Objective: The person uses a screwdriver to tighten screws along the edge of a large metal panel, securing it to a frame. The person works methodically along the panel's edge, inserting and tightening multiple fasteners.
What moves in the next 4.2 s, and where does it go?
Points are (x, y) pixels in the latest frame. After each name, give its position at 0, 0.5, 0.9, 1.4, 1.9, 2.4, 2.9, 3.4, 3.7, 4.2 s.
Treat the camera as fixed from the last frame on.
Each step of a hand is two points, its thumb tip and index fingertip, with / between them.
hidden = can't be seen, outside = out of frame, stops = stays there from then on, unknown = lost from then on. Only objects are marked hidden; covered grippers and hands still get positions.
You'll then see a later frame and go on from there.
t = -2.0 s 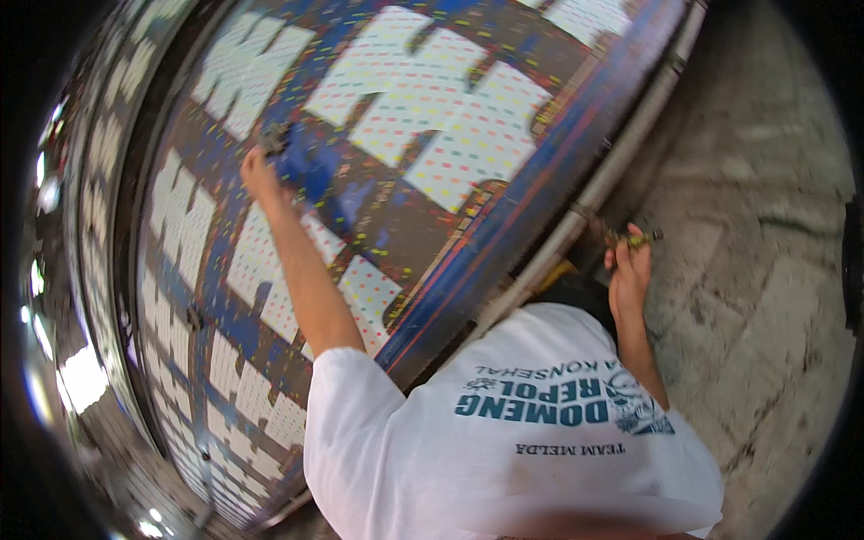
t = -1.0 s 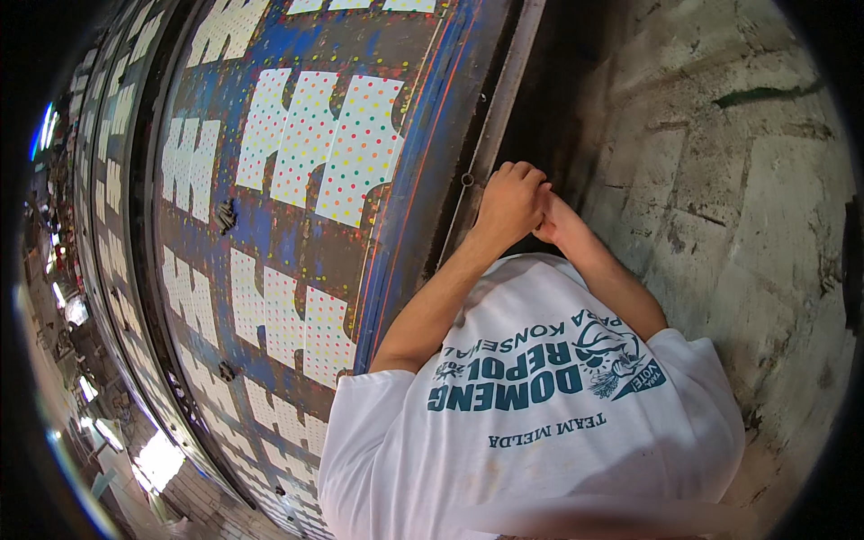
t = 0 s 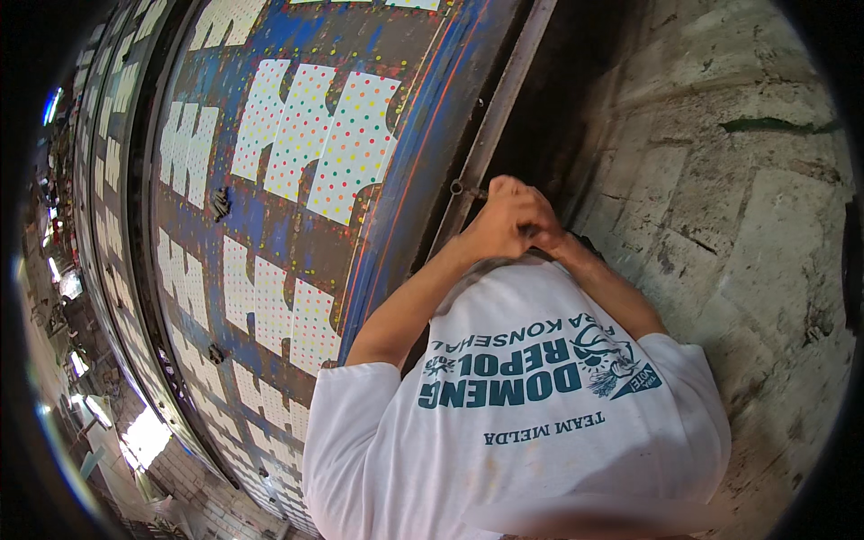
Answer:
T-shaped socket wrench with yellow tape: (483, 194) (489, 197) (498, 178) (429, 103) (520, 38) (581, 11) (553, 15) (555, 16) (556, 13) (572, 17)
bunch of small metal rail stoppers: (456, 188) (460, 182) (471, 162) (368, 90) (294, 103) (505, 4) hidden hidden hidden hidden
left hand: (542, 240)/(548, 227) (454, 204)/(458, 179) (464, 170)/(466, 151) (371, 83)/(374, 79) (277, 107)/(281, 97) (522, 5)/(515, 12) (607, 8)/(595, 8) (615, 16)/(599, 14) (619, 12)/(607, 9) (618, 39)/(611, 31)
right hand: (507, 215)/(507, 201) (519, 221)/(515, 211) (517, 202)/(515, 198) (459, 124)/(459, 123) (492, 40)/(491, 23) (584, 6)/(585, 15) (580, 25)/(574, 24) (575, 28)/(573, 34) (576, 32)/(573, 24) (580, 18)/(567, 5)

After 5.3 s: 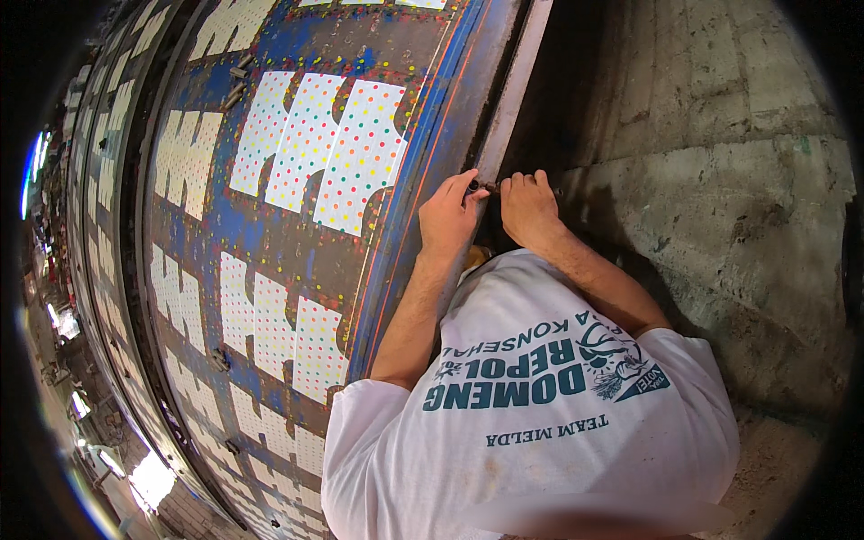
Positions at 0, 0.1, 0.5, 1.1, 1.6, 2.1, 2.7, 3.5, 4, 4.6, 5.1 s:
T-shaped socket wrench with yellow tape: (498, 188) (499, 189) (505, 189) (559, 189) (563, 132) (594, 23) (576, 17) (575, 21) (562, 19) (574, 17) outside
bunch of small metal rail stoppers: hidden hidden hidden hidden (385, 193) (450, 95) (506, 27) hidden hidden hidden outside
left hand: (472, 191)/(472, 172) (474, 190)/(475, 172) (478, 184)/(475, 173) (490, 181)/(483, 166) (366, 168)/(367, 153) (428, 78)/(429, 71) (491, 10)/(492, 12) (539, 0)/outside outside outside outside
right hand: (511, 202)/(515, 193) (513, 199)/(514, 192) (522, 202)/(510, 187) (552, 192)/(559, 189) (557, 139)/(563, 134) (578, 16)/(575, 26) (561, 14)/(565, 21) (557, 18)/(567, 22) (557, 20)/(563, 19) (583, 24)/(584, 25) outside

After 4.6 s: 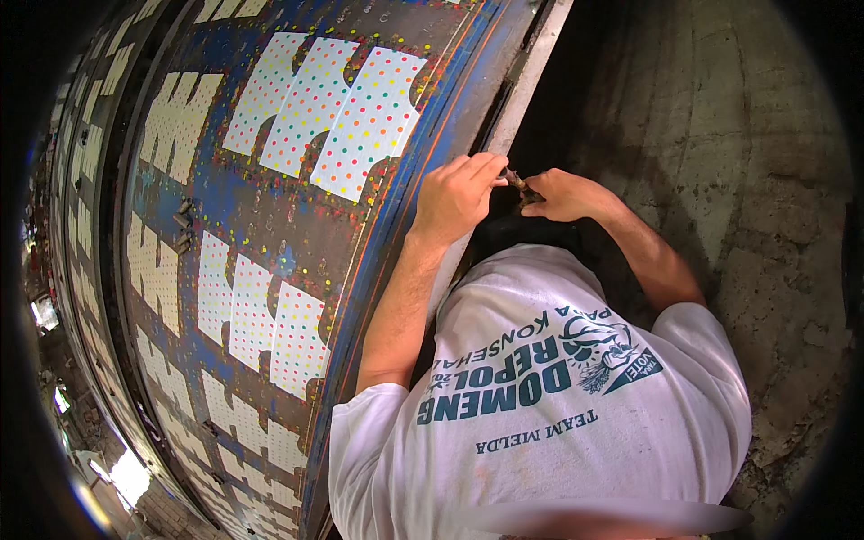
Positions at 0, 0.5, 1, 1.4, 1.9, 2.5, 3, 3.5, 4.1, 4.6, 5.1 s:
T-shaped socket wrench with yellow tape: (524, 189) (535, 155) (603, 31) (591, 27) (591, 28) (588, 34) (592, 26) (614, 28) (600, 32) (596, 31) (605, 2)
bunch of small metal rail stoppers: hidden (377, 151) (500, 36) (533, 3) outside outside outside outside (287, 9) stops
left hand: (494, 174)/(501, 157) (343, 134)/(360, 124) (447, 33)/(463, 34) (519, 5)/(511, 8) (558, 1)/outside (560, 2)/outside (562, 4)/outside outside (281, 8)/(276, 13) (256, 16)/(254, 32) (243, 42)/(238, 48)
right hand: (529, 206)/(534, 198) (533, 156)/(532, 153) (590, 18)/(581, 24) (575, 20)/(575, 26) (570, 15)/(576, 26) (573, 21)/(574, 30) (574, 13)/(574, 27) (603, 6)/(597, 17) (586, 14)/(586, 29) (581, 12)/(582, 28) outside

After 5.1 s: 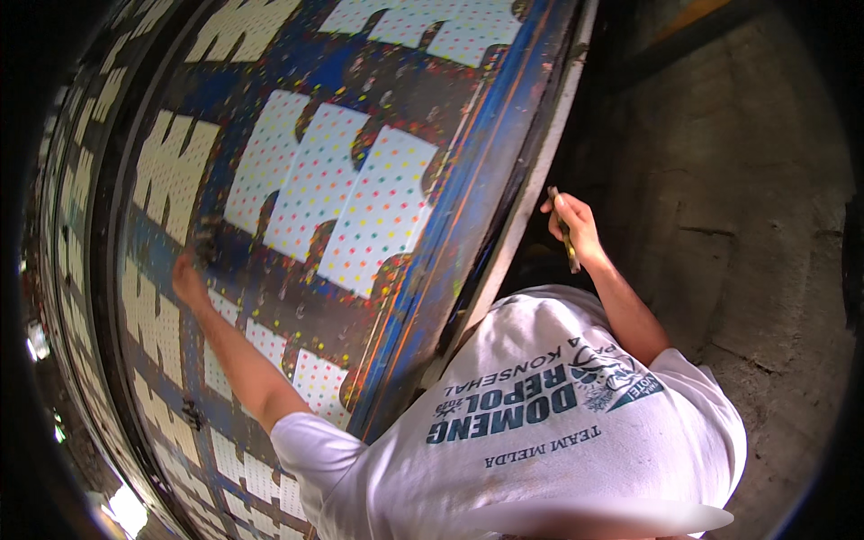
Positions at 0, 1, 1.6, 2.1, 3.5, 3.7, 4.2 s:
T-shaped socket wrench with yellow tape: (563, 227) (593, 93) (593, 91) (608, 85) (535, 107) (506, 114) (560, 58)
small metal rail stopper: (581, 50) (581, 50) (574, 58) (593, 18) hidden hidden hidden
left hand: (183, 257)/(182, 254) (571, 64)/(567, 49) (565, 65)/(567, 56) (592, 30)/(585, 20) (238, 238)/(244, 247) (428, 155)/(414, 144) (587, 68)/(576, 54)
right hand: (559, 196)/(546, 211) (575, 84)/(584, 92) (581, 85)/(583, 83) (600, 71)/(591, 80) (510, 82)/(503, 100) (495, 94)/(482, 114) (573, 79)/(532, 62)

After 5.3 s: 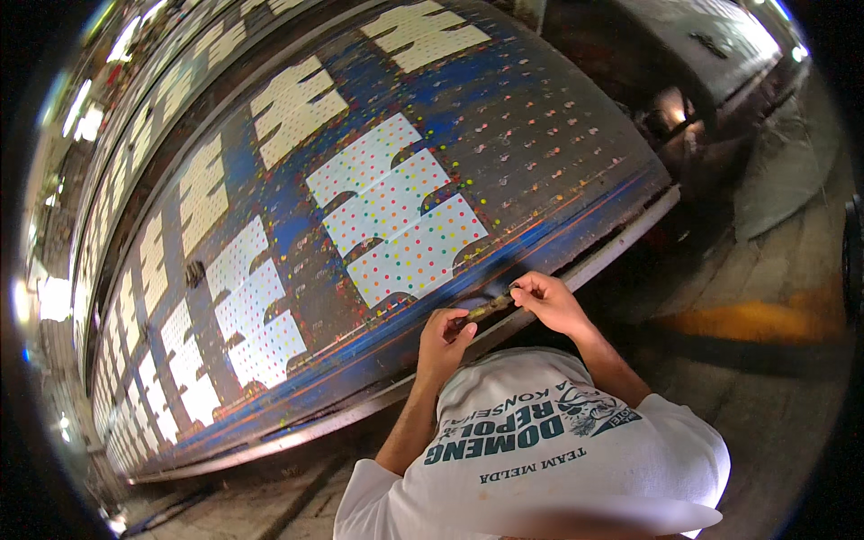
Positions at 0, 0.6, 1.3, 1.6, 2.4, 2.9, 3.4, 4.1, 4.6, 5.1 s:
T-shaped socket wrench with yellow tape: (486, 309) (568, 249) (542, 238) (546, 239) (611, 166) (597, 180) (652, 156) (691, 127) (684, 102) (695, 106)
left hand: (469, 327)/(463, 316) (548, 261)/(538, 249) (536, 251)/(532, 249) (540, 237)/(534, 234) (620, 168)/(610, 167) (603, 180)/(597, 177) (660, 159)/(649, 158) (687, 132)/(680, 128) (674, 82)/(669, 83) (682, 92)/(678, 92)
right hand: (512, 293)/(512, 288) (596, 241)/(587, 236) (576, 260)/(567, 247) (580, 265)/(570, 253) (658, 192)/(650, 185) (657, 183)/(648, 176) (666, 162)/(658, 152) (699, 131)/(692, 131) (686, 108)/(684, 109) (695, 100)/(693, 104)

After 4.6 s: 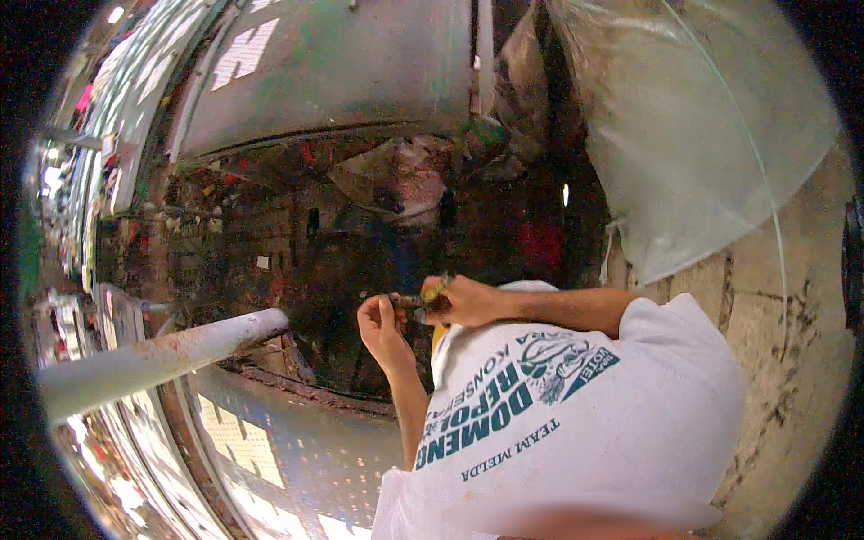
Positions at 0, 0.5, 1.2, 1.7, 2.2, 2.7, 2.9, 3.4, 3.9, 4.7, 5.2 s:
T-shaped socket wrench with yellow tape: (421, 300) (438, 262) (479, 183) (466, 146) (459, 128) (447, 49) (452, 12) outside outside outside outside
left hand: (382, 300)/(380, 299) (405, 262)/(402, 256) (458, 213)/(441, 196) (444, 180)/(432, 175) (439, 158)/(436, 161) (439, 56)/(433, 69) (436, 24)/(434, 34) (427, 8)/(427, 18) outside outside outside
right hand: (429, 323)/(430, 305) (429, 272)/(433, 263) (474, 185)/(472, 183) (463, 150)/(460, 149) (457, 136)/(455, 136) (455, 39)/(443, 49) outside/(444, 4) outside outside outside outside

